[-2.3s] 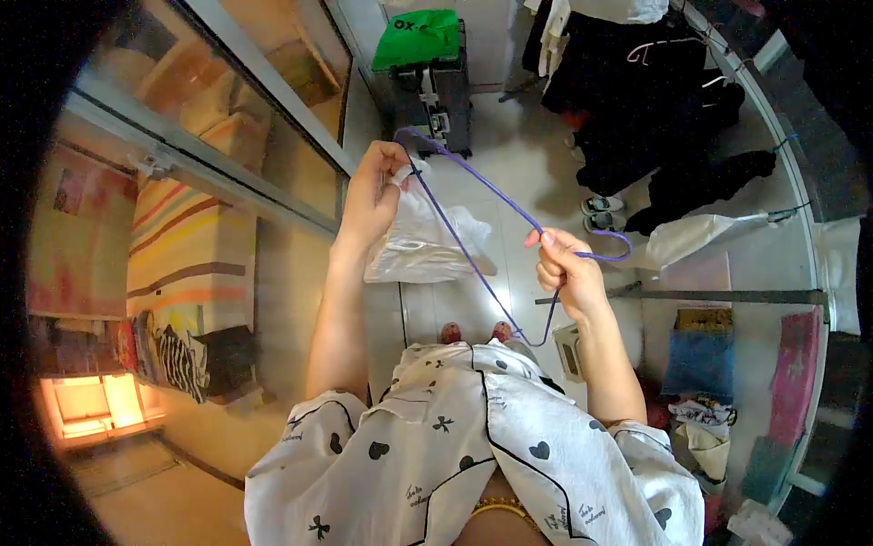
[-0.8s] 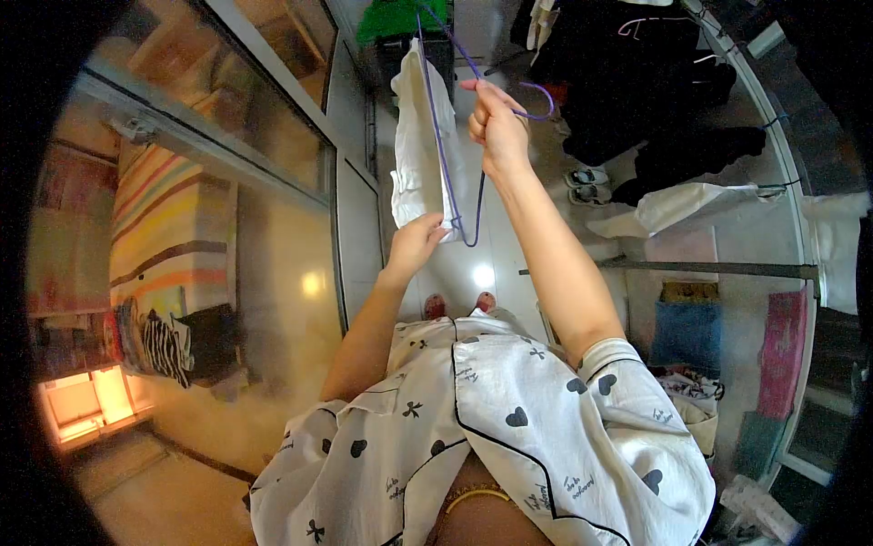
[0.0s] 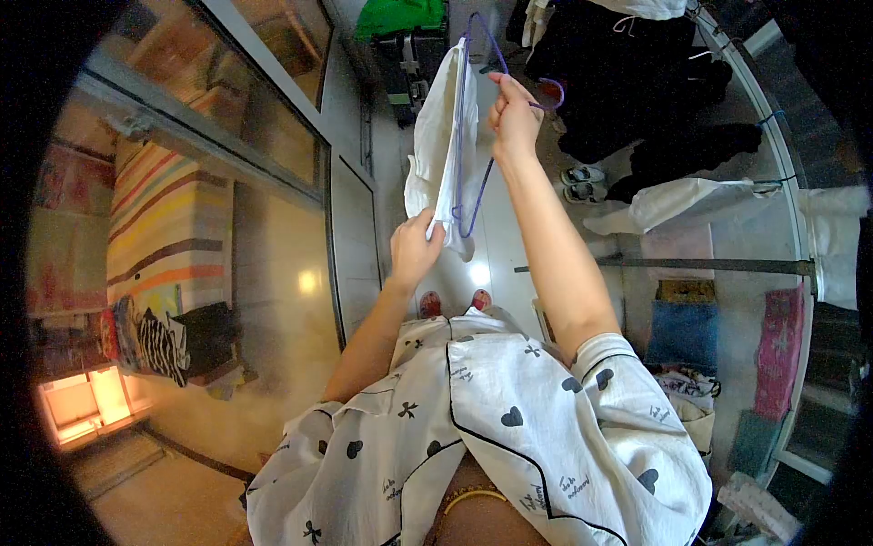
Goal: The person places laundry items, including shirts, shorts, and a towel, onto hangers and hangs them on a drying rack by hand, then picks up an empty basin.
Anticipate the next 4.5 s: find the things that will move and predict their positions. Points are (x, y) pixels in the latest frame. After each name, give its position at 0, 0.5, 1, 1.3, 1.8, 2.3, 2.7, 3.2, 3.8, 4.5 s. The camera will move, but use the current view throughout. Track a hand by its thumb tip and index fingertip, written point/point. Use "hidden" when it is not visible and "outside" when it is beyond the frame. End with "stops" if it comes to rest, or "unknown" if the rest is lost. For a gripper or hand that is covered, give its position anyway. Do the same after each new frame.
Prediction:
purple clothes hanger: (480, 120) (479, 124) (489, 141) (506, 158) (567, 160) (629, 113) (691, 114) (793, 302) hidden hidden
white denim shorts: (439, 147) (446, 147) (460, 144) (484, 171) (546, 148) (571, 146) (619, 229) (679, 452) outside hidden
left hand: (444, 225)/(435, 220) (453, 233)/(443, 216) (472, 216)/(471, 185) (515, 200)/(514, 181) (576, 161)/(583, 157) (659, 152)/(663, 135) (745, 190)/(757, 144) (816, 425)/(832, 389) unknown
right hand: (506, 78)/(491, 78) (495, 78)/(483, 79) (482, 97)/(486, 85) (507, 112)/(515, 102) (582, 182)/(583, 158) (623, 253)/(612, 219) (721, 286)/(710, 234) (736, 513)/(749, 465) outside unknown

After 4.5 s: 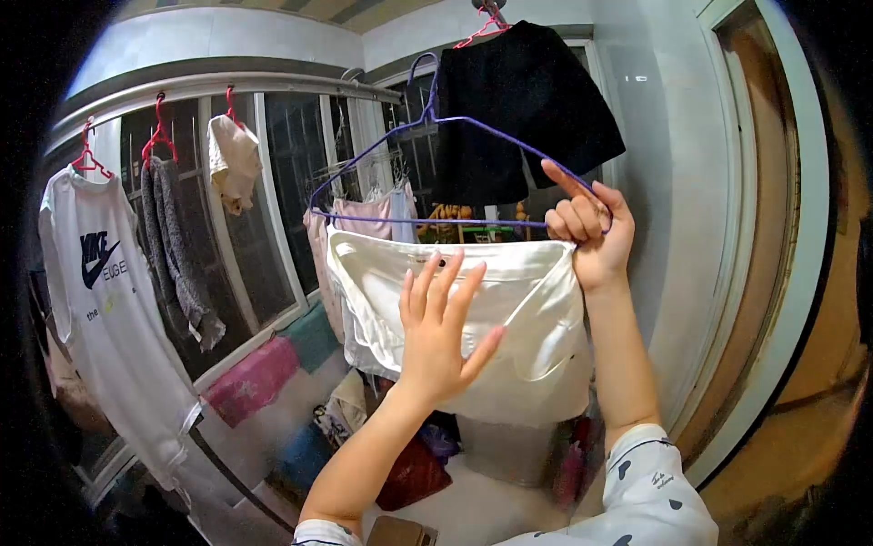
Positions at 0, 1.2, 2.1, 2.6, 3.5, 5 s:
purple clothes hanger: (443, 167) (504, 30) (475, 50) (529, 69) stops
white denim shorts: (464, 328) (461, 154) (459, 169) (469, 169) (511, 153) (463, 182)
left hand: (494, 327)/(477, 268) (468, 191)/(462, 145) (469, 196)/(463, 154) (480, 216)/(474, 178) (438, 246)/(417, 252) (369, 238)/(379, 227)
right hand: (604, 182)/(546, 167) (561, 26)/(529, 14) (542, 36)/(505, 31) (541, 101)/(523, 98) (621, 184)/(616, 182) (588, 228)/(574, 219)

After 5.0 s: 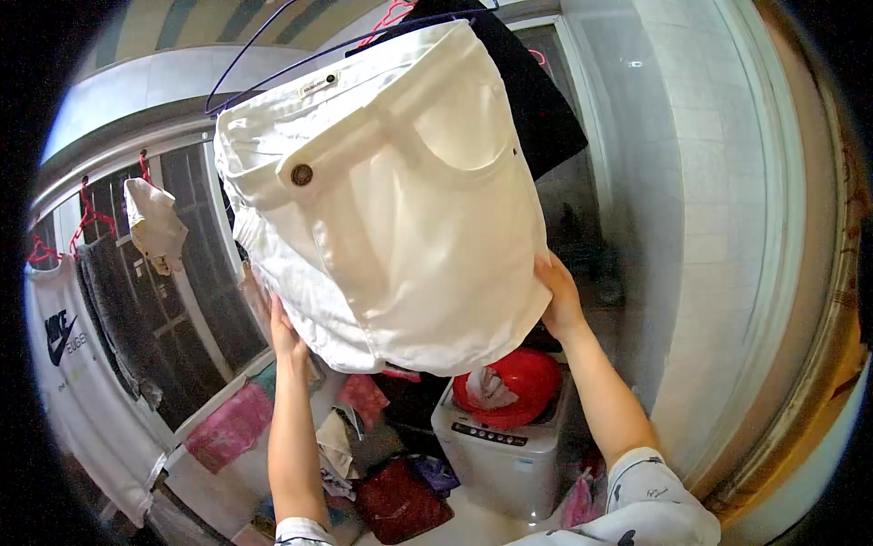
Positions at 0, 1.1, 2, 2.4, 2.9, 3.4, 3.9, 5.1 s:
white denim shorts: (389, 212) (399, 321) stops
white printed T-shirt: (488, 389) (488, 389) (488, 389) (479, 383) (487, 383) (480, 377) (458, 344) (328, 543)
left hand: (274, 296)/(291, 281) (376, 389)/(377, 381) (429, 447)/(433, 439) (433, 413)/(434, 405) (456, 397)/(459, 393) (459, 393)/(465, 387) (436, 383)/(453, 373) outside/(286, 529)
right hand: (538, 259)/(522, 246) (479, 387)/(474, 391) (467, 407)/(464, 405) (476, 391)/(473, 389) (477, 392)/(471, 389) (480, 372)/(474, 364) (454, 331)/(443, 323) (331, 516)/(329, 515)

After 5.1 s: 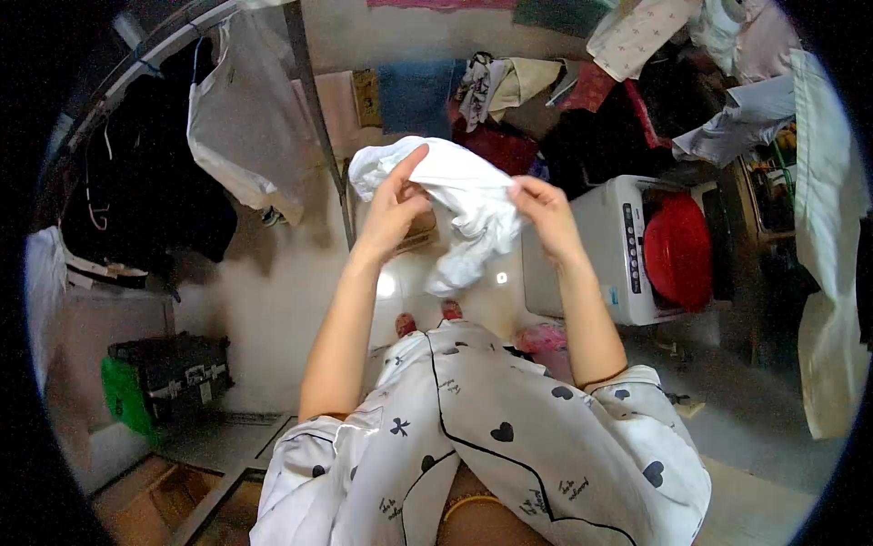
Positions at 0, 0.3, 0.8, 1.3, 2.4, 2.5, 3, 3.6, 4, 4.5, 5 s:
white printed T-shirt: (450, 198) (481, 195) (583, 194) (518, 184) (460, 216) (449, 211) (452, 227) (496, 216) (455, 215) (439, 190) (462, 215)
left hand: (431, 200)/(430, 152) (406, 184)/(399, 175) (503, 217)/(492, 166) (449, 125)/(442, 130) (481, 214)/(469, 183) (477, 213)/(467, 186) (405, 277)/(404, 280) (482, 199)/(475, 198) (407, 162)/(399, 163) (420, 245)/(413, 243) (400, 179)/(390, 186)
right hand: (508, 193)/(502, 186) (547, 140)/(526, 144) (628, 158)/(580, 125) (596, 176)/(578, 126) (526, 207)/(509, 172) (504, 212)/(497, 178) (492, 171)/(489, 173) (497, 229)/(497, 211) (501, 187)/(498, 179) (494, 257)/(496, 252) (509, 165)/(508, 170)

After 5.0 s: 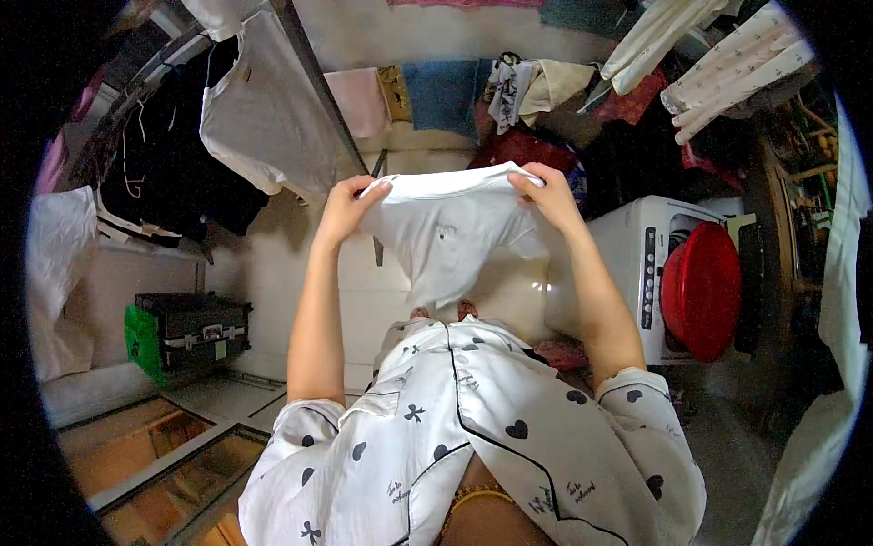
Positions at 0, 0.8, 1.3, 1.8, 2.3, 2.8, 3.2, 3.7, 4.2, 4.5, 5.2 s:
white printed T-shirt: (450, 229) (452, 261) (441, 176) (455, 231) (439, 250) (427, 218) (378, 234) (351, 268) (313, 178) (304, 1) outside
left hand: (389, 187)/(383, 192) (399, 225)/(392, 226) (361, 154)/(351, 150) (397, 217)/(393, 220) (378, 197)/(360, 199) (362, 209)/(358, 207) (315, 141)/(321, 139) (325, 155)/(334, 157) (313, 61)/(327, 61) unknown
right hand: (511, 179)/(514, 184) (508, 232)/(505, 224) (537, 154)/(534, 140) (514, 240)/(509, 232) (497, 211)/(504, 207) (479, 184)/(483, 181) (429, 220)/(431, 209) (378, 237)/(386, 231) unknown

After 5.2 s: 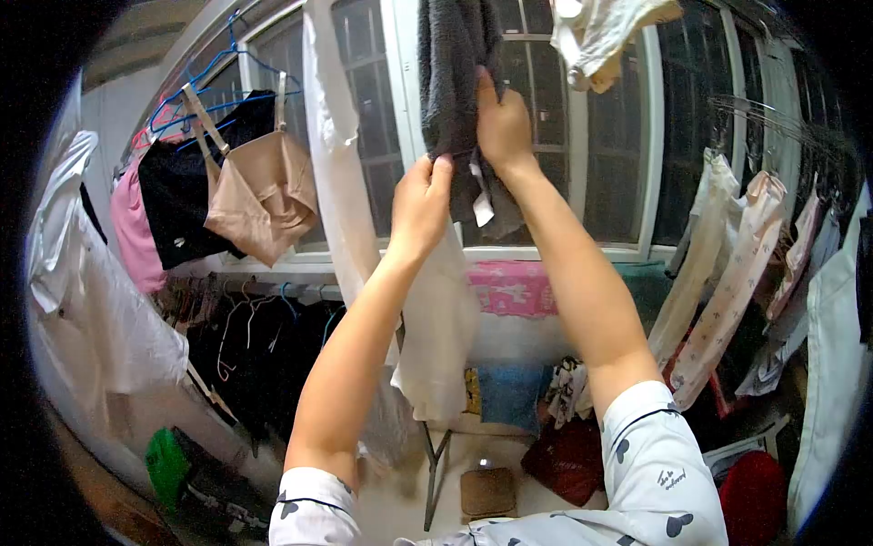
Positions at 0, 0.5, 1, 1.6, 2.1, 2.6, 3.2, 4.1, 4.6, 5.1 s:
white printed T-shirt: (436, 328) (433, 378) (357, 453) (258, 498) (198, 469) (158, 373) (158, 358) (149, 340) (160, 331) (160, 333)
left hand: (445, 156)/(442, 174) (434, 268)/(419, 231) (344, 382)/(343, 349) (222, 463)/(224, 448) (189, 444)/(188, 437) (152, 361)/(152, 352) (143, 341)/(141, 336) (139, 321)/(139, 318) (150, 311)/(151, 305) (151, 312)/(153, 306)
right hand: (479, 69)/(480, 98) (456, 173)/(474, 143) (374, 387)/(373, 353) (257, 472)/(258, 463) (189, 415)/(185, 391) (160, 373)/(155, 359) (176, 344)/(174, 334) (169, 331)/(171, 311) (188, 310)/(195, 305) (184, 305)/(188, 302)

